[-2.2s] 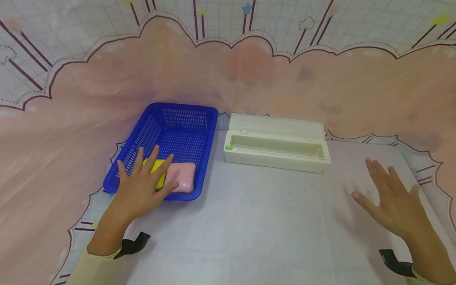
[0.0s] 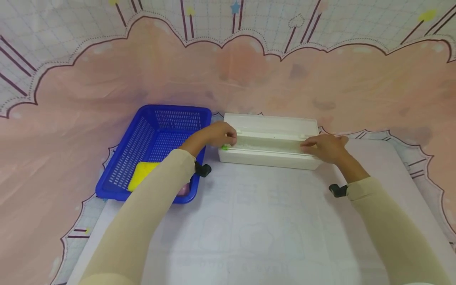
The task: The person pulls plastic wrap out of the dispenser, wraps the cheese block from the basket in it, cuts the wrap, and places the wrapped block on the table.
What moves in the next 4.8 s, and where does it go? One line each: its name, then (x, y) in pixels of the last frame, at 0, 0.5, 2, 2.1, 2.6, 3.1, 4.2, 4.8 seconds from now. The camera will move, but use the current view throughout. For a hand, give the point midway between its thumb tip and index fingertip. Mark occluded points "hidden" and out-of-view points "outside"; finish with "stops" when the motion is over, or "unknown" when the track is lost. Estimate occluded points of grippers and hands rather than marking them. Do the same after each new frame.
clear plastic wrap sheet: (269, 146) (267, 142) (270, 143) (270, 143) (271, 145) (270, 156) (271, 184) (267, 204)
left hand: (229, 143) (232, 136) (222, 135) (221, 135) (219, 138) (211, 161) (205, 202) (219, 225)
right hand: (296, 148) (282, 146) (309, 145) (310, 145) (313, 150) (320, 165) (327, 205) (313, 235)

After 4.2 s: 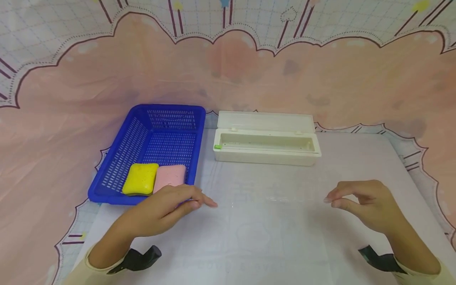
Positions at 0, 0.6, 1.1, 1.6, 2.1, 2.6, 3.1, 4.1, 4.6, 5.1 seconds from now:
clear plastic wrap sheet: (267, 182) (264, 202) (262, 198) (264, 199) (263, 202) stops
left hand: (201, 204) (216, 225) (215, 228) (217, 233) (215, 230) (220, 218) (219, 219) (175, 163) (173, 169) (171, 169)
right hand: (324, 202) (311, 231) (298, 229) (302, 234) (304, 232) (291, 219) (290, 221) unknown

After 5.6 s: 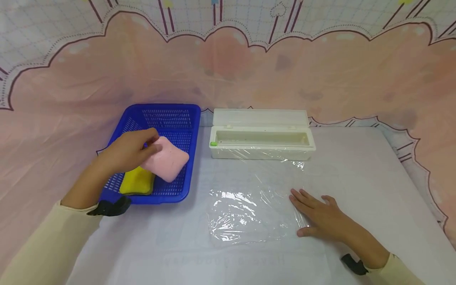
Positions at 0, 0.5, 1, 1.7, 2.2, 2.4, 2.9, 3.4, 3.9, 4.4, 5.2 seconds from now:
pink cheese block: (166, 159) (200, 177) (248, 199) (263, 212) stops
left hand: (156, 149) (183, 168) (229, 194) (245, 205) (246, 210) (245, 211) (235, 216) (212, 249) (214, 238) (215, 231) (210, 224)

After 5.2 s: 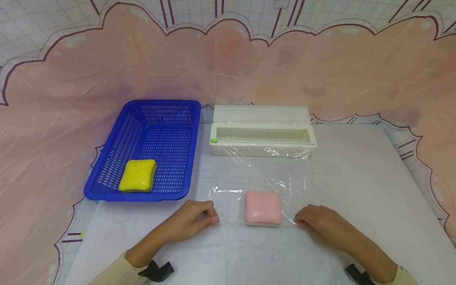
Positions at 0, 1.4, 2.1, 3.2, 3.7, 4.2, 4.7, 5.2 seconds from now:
pink cheese block: (263, 208) (263, 208) (261, 209) (263, 206) (263, 191) (262, 178) (259, 172) (259, 168)
clear plastic wrap sheet: (260, 195) (259, 196) (259, 196) (261, 194) (263, 184) (262, 175) (259, 170) (259, 166)
left hand: (211, 222) (227, 223) (243, 229) (244, 212) (245, 185) (247, 166) (244, 160) (249, 166)
right hand: (293, 224) (283, 226) (281, 226) (273, 216) (272, 188) (267, 166) (266, 159) (260, 165)

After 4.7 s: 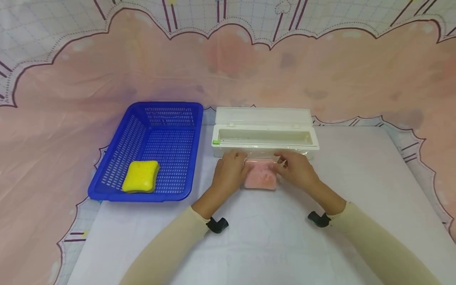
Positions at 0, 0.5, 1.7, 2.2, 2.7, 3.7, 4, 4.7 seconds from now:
green slide cutter: (216, 142) (216, 142) (216, 142) (216, 142) (216, 142) (222, 143) (229, 143) (265, 143)
left hand: (246, 162) (250, 167) (245, 164) (216, 147) (214, 145) (215, 149) stops
right hand: (267, 161) (262, 167) (261, 164) (240, 144) (218, 140) (222, 142) (229, 141) (266, 139)

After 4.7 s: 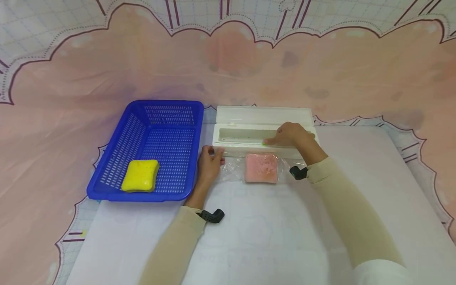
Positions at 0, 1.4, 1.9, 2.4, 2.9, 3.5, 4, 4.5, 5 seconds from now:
pink cheese block: (261, 169) (261, 169) (262, 169) (261, 170) (260, 188) (260, 189) (260, 190) (261, 193) (261, 195)
clear plastic wrap sheet: (261, 169) (261, 169) (262, 168) (261, 169) (260, 186) (260, 186) (260, 188) (260, 192) (259, 195)
green slide cutter: (266, 142) (314, 144) stops
left hand: (215, 148) (215, 147) (247, 165) (247, 172) (246, 179) (239, 168) (238, 172) (241, 181) (245, 182)
right hand: (267, 138) (310, 143) (266, 165) (265, 172) (263, 184) (268, 170) (270, 171) (264, 179) (261, 178)

